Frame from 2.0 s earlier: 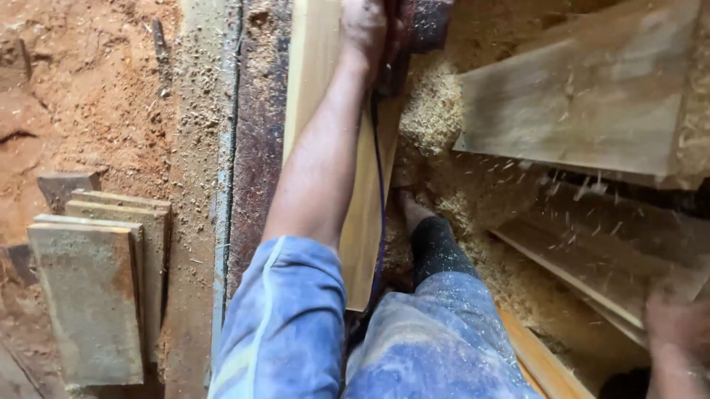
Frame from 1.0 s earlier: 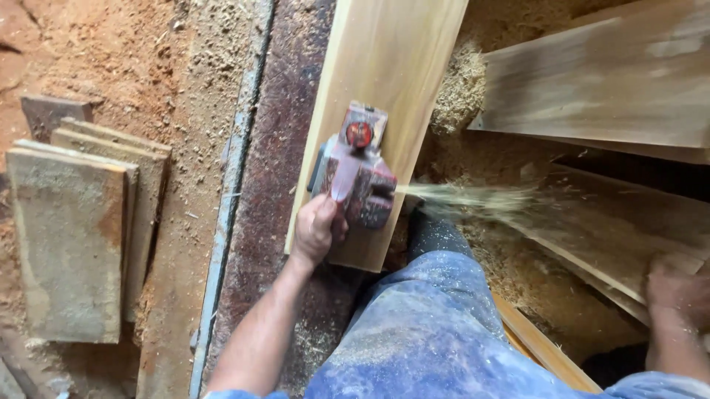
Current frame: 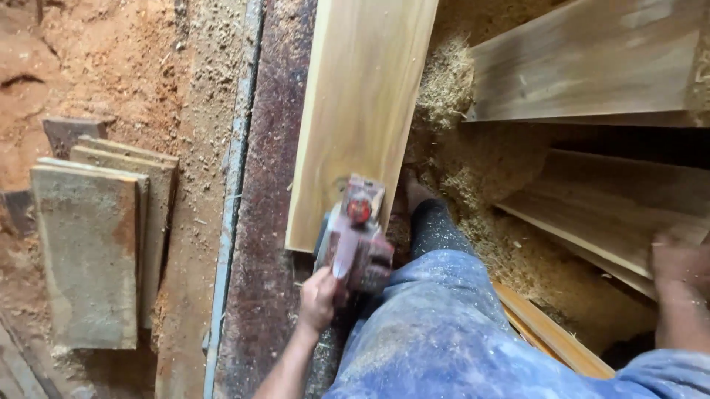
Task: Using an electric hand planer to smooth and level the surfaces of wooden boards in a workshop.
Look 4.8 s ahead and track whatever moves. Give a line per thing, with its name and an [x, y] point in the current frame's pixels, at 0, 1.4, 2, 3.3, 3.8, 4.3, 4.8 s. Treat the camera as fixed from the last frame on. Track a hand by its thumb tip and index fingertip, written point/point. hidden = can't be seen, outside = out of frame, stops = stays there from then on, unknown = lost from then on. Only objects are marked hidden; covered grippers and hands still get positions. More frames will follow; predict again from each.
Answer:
red electric hand planer: [355, 242] [378, 227] [402, 132] [248, 338] stops
pale wooden board with a knot: [361, 111] [361, 111] [361, 111] [340, 159] [287, 235] [301, 224] [299, 230]
left hand: [332, 272]/[341, 289] [353, 254]/[361, 274] [384, 157]/[379, 164] [229, 356]/[253, 355] [227, 357]/[257, 359] [228, 358]/[254, 347] [227, 361]/[258, 357]
right hand: [666, 231]/[697, 243] [668, 227]/[695, 235] [667, 237]/[682, 240] [372, 238]/[368, 245] [413, 351]/[338, 278] [440, 369]/[343, 270] [445, 374]/[346, 268]

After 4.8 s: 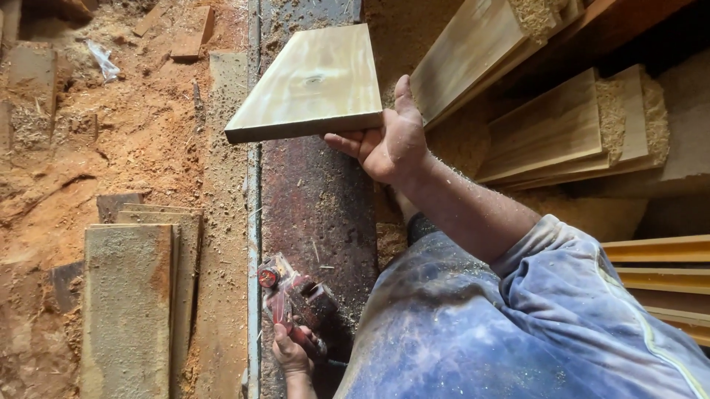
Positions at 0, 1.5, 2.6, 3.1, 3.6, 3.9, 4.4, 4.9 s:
red electric hand planer: [293, 306] [316, 244] [369, 110] outside [327, 197] [323, 196] [312, 46] [295, 48]
pale wooden board with a knot: [315, 81] [337, 128] [339, 84] [350, 70] [330, 95] [328, 99] [336, 101] [339, 92]
left hand: [275, 325]/[303, 326] [307, 263]/[322, 274] [354, 116]/[361, 136] outside/[355, 7] [317, 214]/[331, 231] [315, 214]/[327, 232] [304, 45]/[318, 69] [282, 50]/[303, 81]
right hand: [410, 79]/[347, 88] [376, 187]/[384, 195] [407, 147]/[380, 168] [403, 158]/[387, 179] [371, 145]/[375, 144] [366, 144]/[370, 144] [371, 146]/[375, 145] [372, 145]/[375, 143]

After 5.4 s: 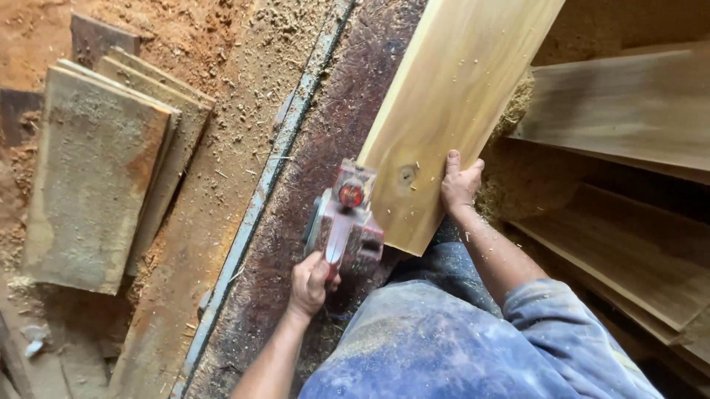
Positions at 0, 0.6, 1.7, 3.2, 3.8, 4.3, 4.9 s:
red electric hand planer: [346, 224] outside [368, 272] [419, 256] [532, 102] outside [290, 312]
left hand: [327, 257]/[336, 274] outside/[465, 20] [354, 300]/[358, 310] [398, 281]/[396, 298] [516, 120]/[513, 111] outside/[526, 22] [261, 328]/[288, 345]
right hand: [454, 152]/[467, 163] [452, 155]/[474, 163] [367, 243]/[363, 229] [481, 236]/[475, 235] [480, 227]/[473, 223] [484, 218]/[471, 216] [431, 228]/[422, 234]

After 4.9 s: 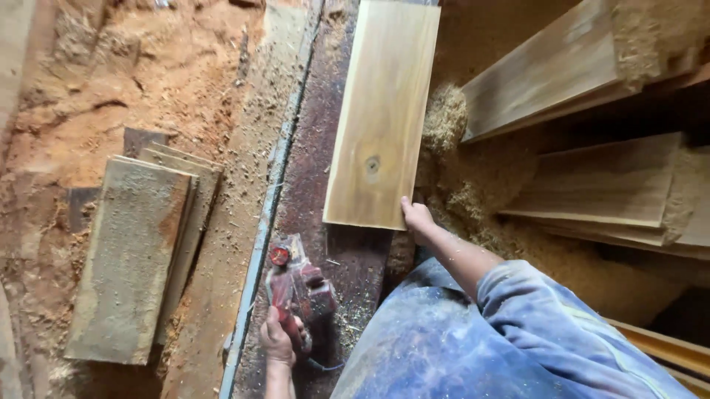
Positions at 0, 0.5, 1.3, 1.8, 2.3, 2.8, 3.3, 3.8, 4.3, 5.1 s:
red electric hand planer: [297, 290] [295, 298] [294, 295] [296, 293] [296, 293] [298, 292] [298, 289] [352, 254] [373, 228] [406, 43]
pale wooden board with a knot: [383, 114] [372, 87] [370, 75] [371, 77] [371, 82] [372, 87] [388, 127] [388, 157] [387, 152] [397, 129]
left hand: [273, 307]/[300, 324] [272, 311]/[298, 325] [272, 313]/[298, 321] [272, 313]/[299, 321] [272, 313]/[297, 315] [275, 313]/[299, 314] [277, 311]/[302, 321] [334, 277]/[345, 292] [360, 252]/[366, 268] [392, 29]/[401, 52]
right hand: [403, 199]/[402, 213] [460, 127]/[395, 116] [475, 111]/[392, 105] [477, 111]/[393, 108] [482, 107]/[396, 103] [475, 118]/[397, 114] [426, 180]/[411, 194] [413, 212]/[416, 217] [415, 214]/[417, 215] [416, 216]/[416, 217]

